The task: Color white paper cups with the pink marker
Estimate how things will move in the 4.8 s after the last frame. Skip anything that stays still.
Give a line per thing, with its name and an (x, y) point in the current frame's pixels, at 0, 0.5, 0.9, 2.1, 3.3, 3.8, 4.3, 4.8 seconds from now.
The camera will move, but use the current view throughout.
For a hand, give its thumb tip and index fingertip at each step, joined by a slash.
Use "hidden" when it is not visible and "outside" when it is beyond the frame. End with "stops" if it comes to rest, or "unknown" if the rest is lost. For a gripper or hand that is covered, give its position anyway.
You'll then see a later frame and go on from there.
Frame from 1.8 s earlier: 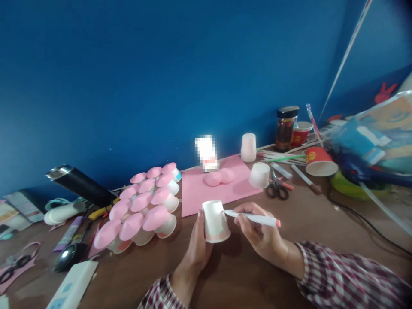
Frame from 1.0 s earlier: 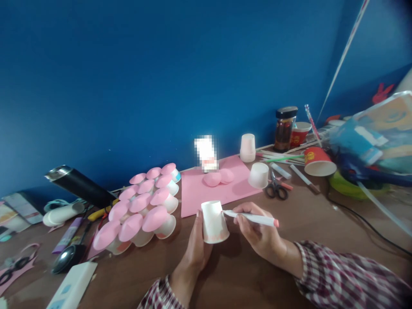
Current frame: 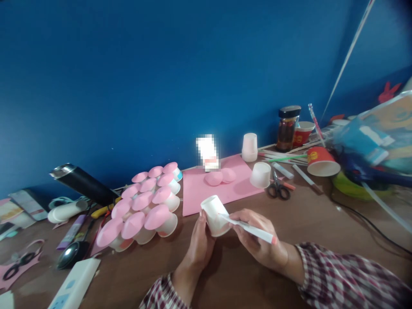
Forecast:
pink marker with white barrel: (250, 229) (248, 229) (249, 226) (250, 220) (251, 220) (251, 220) (252, 220) (249, 228)
right hand: (237, 224)/(230, 222) (236, 225)/(230, 223) (236, 223)/(232, 221) (239, 216)/(235, 216) (239, 217)/(235, 216) (239, 216)/(235, 218) (240, 217)/(236, 215) (237, 224)/(233, 222)

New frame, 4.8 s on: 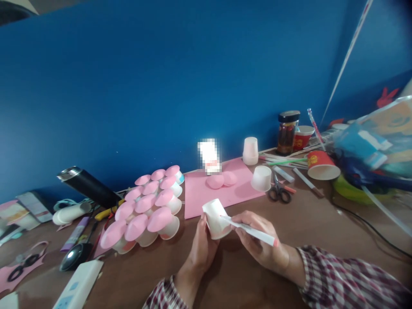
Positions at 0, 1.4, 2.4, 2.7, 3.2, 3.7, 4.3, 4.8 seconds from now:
white paper cup: (218, 218) (221, 219) (223, 222) stops
pink marker with white barrel: (250, 231) (251, 227) (252, 224) (253, 224) stops
left hand: (207, 211)/(218, 214) (210, 214)/(222, 210) (212, 216)/(222, 207) stops
right hand: (238, 227)/(234, 225) (238, 224)/(233, 221) (240, 220)/(235, 218) (240, 220)/(236, 217) stops

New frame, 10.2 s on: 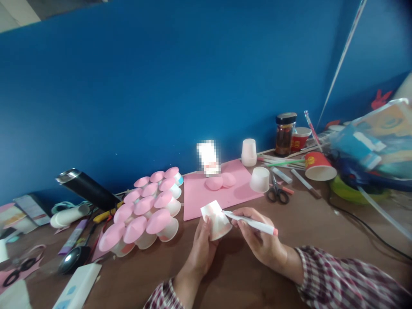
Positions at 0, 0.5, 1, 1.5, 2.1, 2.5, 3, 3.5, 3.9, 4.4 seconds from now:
left hand: (208, 215)/(220, 212) (212, 217)/(218, 210) (218, 220)/(221, 213) stops

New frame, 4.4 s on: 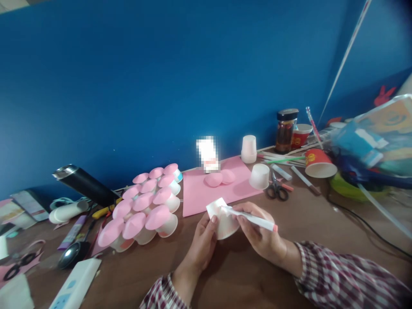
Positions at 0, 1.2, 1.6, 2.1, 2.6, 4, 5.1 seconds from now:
left hand: (217, 215)/(225, 208) (216, 215)/(225, 209) (216, 214)/(226, 211) (216, 214)/(226, 210) (217, 216)/(225, 208) (212, 212)/(222, 206) (208, 212)/(217, 213)

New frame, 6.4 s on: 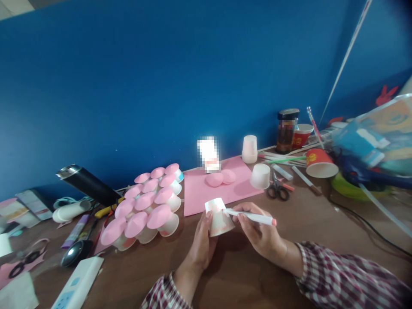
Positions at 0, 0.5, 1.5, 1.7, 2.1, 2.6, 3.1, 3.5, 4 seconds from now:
pink marker with white barrel: (251, 216) (251, 219) (251, 218) (252, 218) (251, 217) (252, 216) (252, 214) (251, 218) (256, 207)
left hand: (210, 212)/(220, 209) (210, 211)/(220, 213) (218, 216)/(216, 199) (220, 217)/(216, 200) (222, 218)/(217, 201) (223, 219)/(217, 203) (222, 219)/(217, 203) (222, 220)/(217, 204) (217, 218)/(212, 199)
right hand: (239, 215)/(235, 214) (239, 217)/(235, 217) (241, 216)/(236, 213) (241, 215)/(237, 213) (240, 214)/(236, 212) (241, 212)/(237, 211) (240, 212)/(237, 210) (240, 214)/(236, 213) (246, 203)/(242, 199)

